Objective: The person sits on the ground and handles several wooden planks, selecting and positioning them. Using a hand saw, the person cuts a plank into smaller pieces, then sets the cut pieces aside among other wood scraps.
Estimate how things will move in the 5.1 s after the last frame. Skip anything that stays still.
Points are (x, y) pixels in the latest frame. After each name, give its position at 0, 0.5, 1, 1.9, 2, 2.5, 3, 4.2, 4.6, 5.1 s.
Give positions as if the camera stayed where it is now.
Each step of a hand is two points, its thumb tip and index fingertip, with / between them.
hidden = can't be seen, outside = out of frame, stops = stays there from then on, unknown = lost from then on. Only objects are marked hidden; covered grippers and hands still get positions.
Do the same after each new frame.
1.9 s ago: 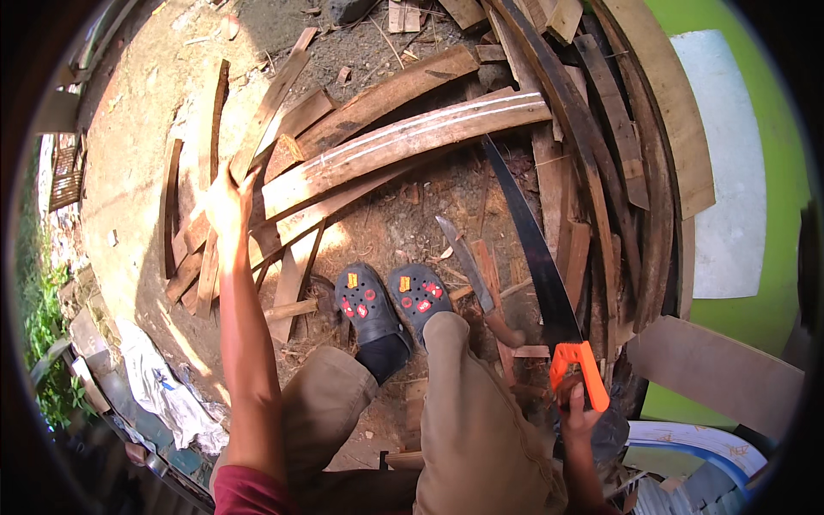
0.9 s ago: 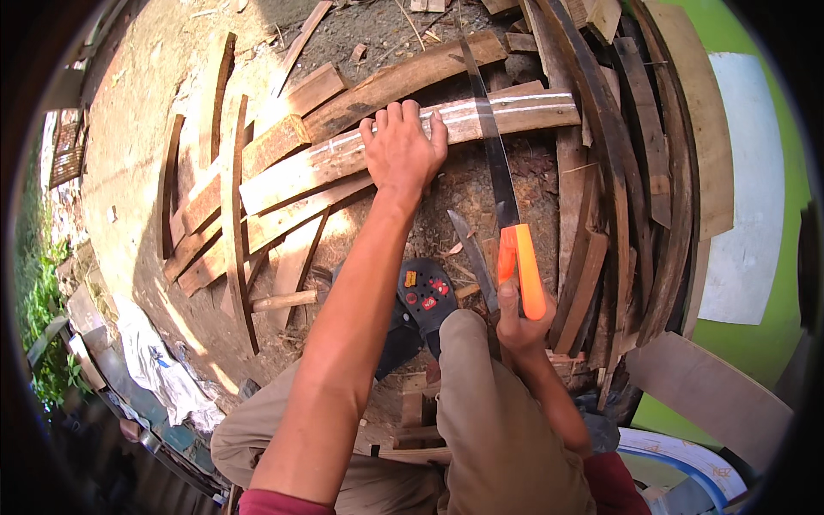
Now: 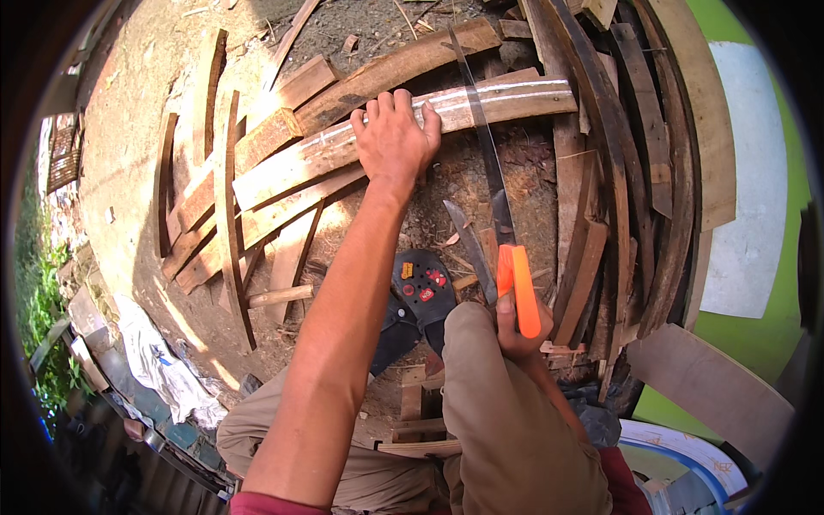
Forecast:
hand saw with orange handle: (497, 197) (500, 200) (501, 206) (501, 202) (504, 206) (507, 213) (506, 214) (485, 130) (494, 171) (492, 156)
right hand: (506, 300)/(503, 296) (501, 301)/(506, 298) (505, 304)/(509, 300) (507, 303)/(506, 303) (509, 307)/(510, 307) (511, 310)/(511, 297) (512, 314)/(511, 309) (503, 230)/(500, 237) (513, 272)/(507, 265) (505, 256)/(503, 262)

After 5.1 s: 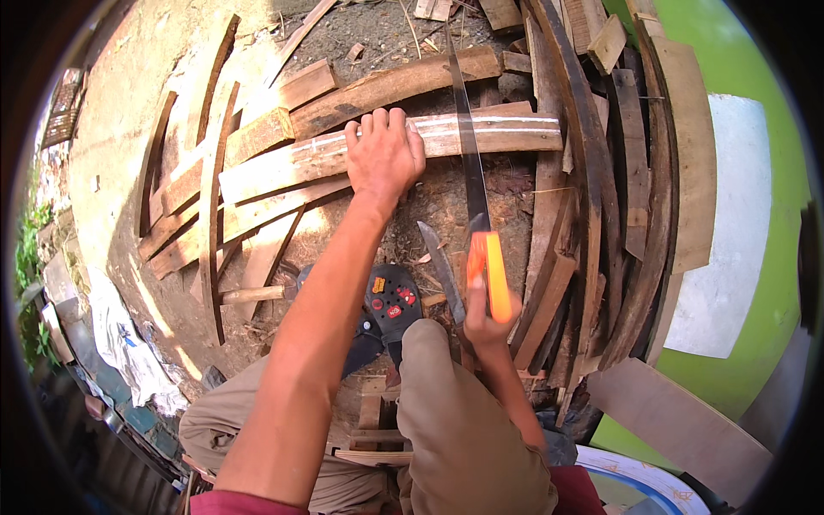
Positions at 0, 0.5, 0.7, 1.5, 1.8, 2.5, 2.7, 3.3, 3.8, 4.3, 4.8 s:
hand saw with orange handle: (474, 183) (474, 153) (469, 151) (487, 150) (496, 144) (536, 193) (521, 205) (532, 204) (547, 204) (512, 193) (509, 207)
wooden plank with white stripes: (389, 142) (380, 142) (379, 140) (409, 128) (400, 127) (438, 163) (403, 183) (398, 241) (398, 241) (423, 222) (433, 157)
left hand: (410, 129)/(397, 121) (433, 134)/(405, 118) (422, 164)/(406, 111) (410, 166)/(377, 100) (368, 174)/(337, 109) (418, 190)/(408, 134) (375, 198)/(348, 145) outside/(535, 414) (529, 386)/(489, 224) (410, 216)/(373, 164) (471, 121)/(447, 131)
right hand: (474, 281)/(471, 286) (466, 243)/(465, 258) (461, 243)/(463, 257) (472, 252)/(483, 263) (479, 237)/(485, 242) (509, 276)/(514, 274) (505, 281)/(507, 276) (495, 291)/(513, 284) (522, 232)/(532, 249) (481, 266)/(488, 270) (491, 288)/(490, 295)

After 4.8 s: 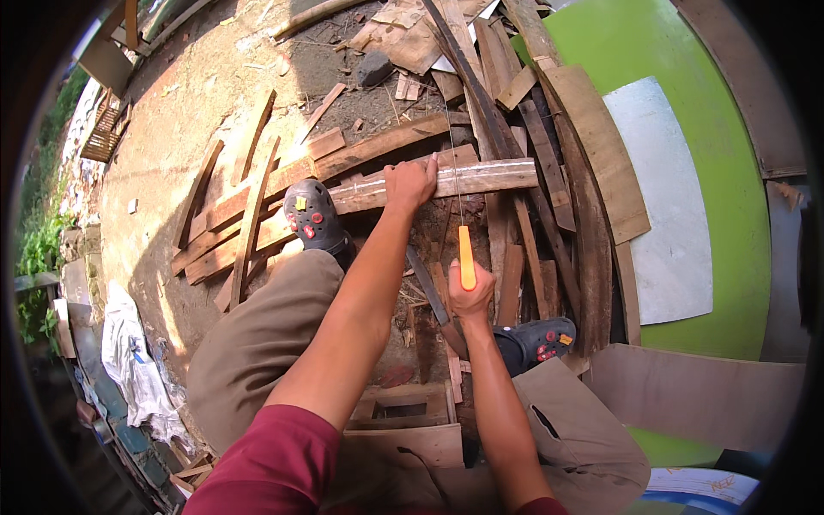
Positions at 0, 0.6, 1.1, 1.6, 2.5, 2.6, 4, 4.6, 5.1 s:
hand saw with orange handle: (460, 202) (471, 203) (463, 187) (467, 180) (466, 164) (466, 183) (465, 158) (460, 183) (461, 186)
left hand: (434, 158)/(422, 170) (440, 161)/(430, 180) (443, 164)/(434, 181) (442, 164)/(432, 181) (448, 164)/(436, 182) (442, 163)/(431, 181) stops
right hand: (456, 262)/(457, 271) (470, 274)/(472, 285) (473, 258)/(476, 271) (469, 252)/(470, 265) (468, 224)/(469, 233) (469, 262)/(469, 268) (467, 226)/(471, 240) (468, 260)/(469, 266) (470, 260)/(472, 271)

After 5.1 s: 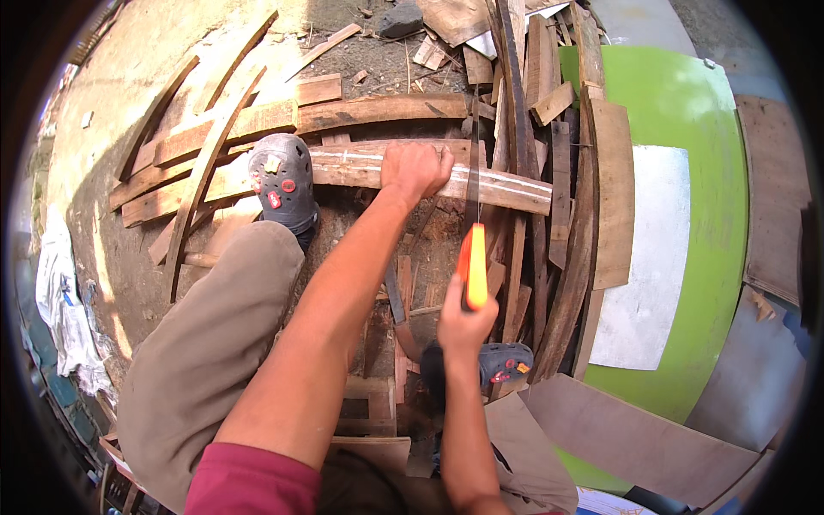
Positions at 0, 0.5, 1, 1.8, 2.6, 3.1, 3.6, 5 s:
hand saw with orange handle: (472, 193) (475, 192) (470, 204) (484, 183) (463, 302) (464, 306) (464, 301) (457, 286)
right hand: (460, 280)/(457, 290) (465, 277)/(461, 287) (456, 287)/(453, 292) (466, 275)/(461, 286) (446, 383)/(442, 383) (446, 394)/(443, 396) (444, 381)/(440, 379) (436, 368)/(432, 370)

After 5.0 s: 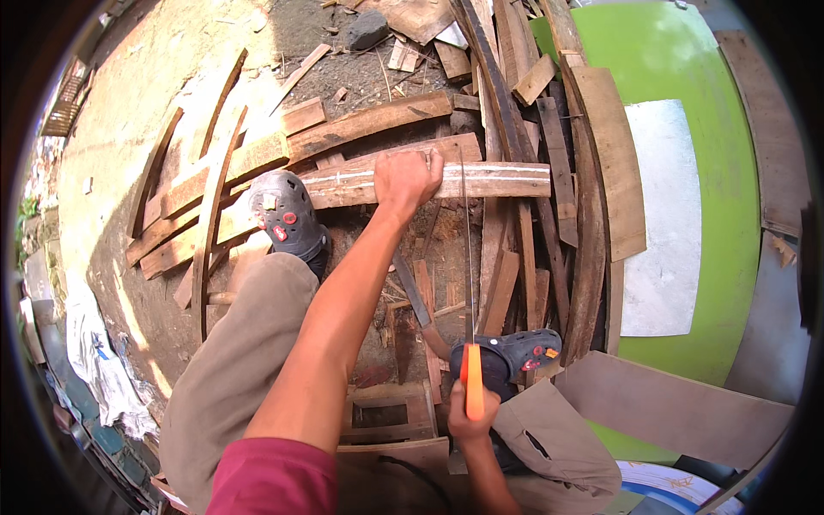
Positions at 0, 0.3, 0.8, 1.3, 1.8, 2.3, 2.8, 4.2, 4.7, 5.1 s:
hand saw with orange handle: (469, 283) (474, 155) (470, 167) (467, 167) (464, 197) (464, 214) (467, 184) (520, 324) (473, 280) (477, 261)
left hand: (436, 155)/(414, 174) (441, 152)/(418, 169) (439, 151)/(417, 171) (441, 155)/(421, 175) (439, 155)/(417, 175) (436, 154)/(415, 174) (434, 151)/(412, 168) (439, 196)/(425, 166) (437, 194)/(419, 165) (447, 200)/(431, 170)
right hand: (460, 367)/(456, 369) (461, 236)/(462, 253) (459, 255)/(460, 272) (460, 252)/(460, 269) (460, 289)/(458, 302) (459, 303)/(459, 313) (461, 268)/(462, 278) (494, 418)/(494, 423) (452, 373)/(454, 372) (450, 359)/(451, 361)

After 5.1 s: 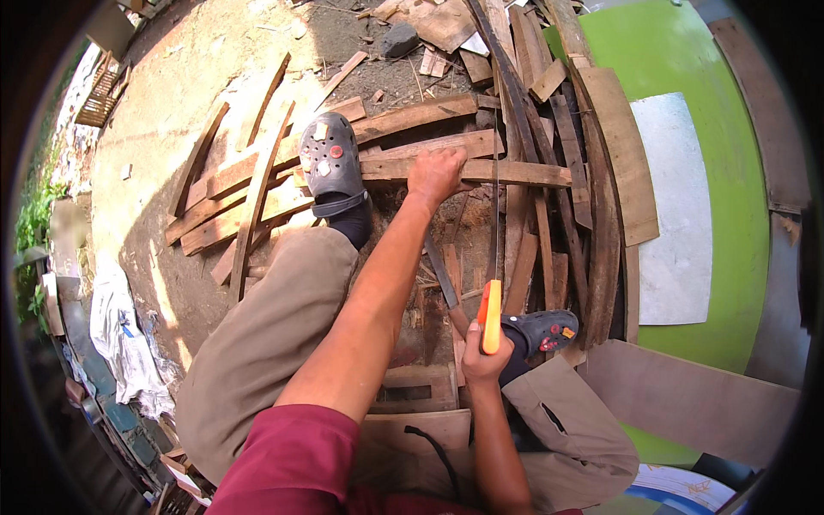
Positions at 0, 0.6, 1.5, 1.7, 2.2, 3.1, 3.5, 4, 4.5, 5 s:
hand saw with orange handle: (496, 234) (496, 259) (496, 256) (484, 250) (493, 195) (495, 167) (493, 202) (492, 172) (491, 196) (492, 207)
right hand: (472, 325)/(473, 327) (477, 346)/(475, 345) (477, 340)/(476, 344) (459, 340)/(460, 342) (481, 276)/(479, 287) (483, 247)/(482, 262) (478, 298)/(473, 300) (481, 247)/(481, 254) (476, 264)/(477, 276) (475, 270)/(478, 278)

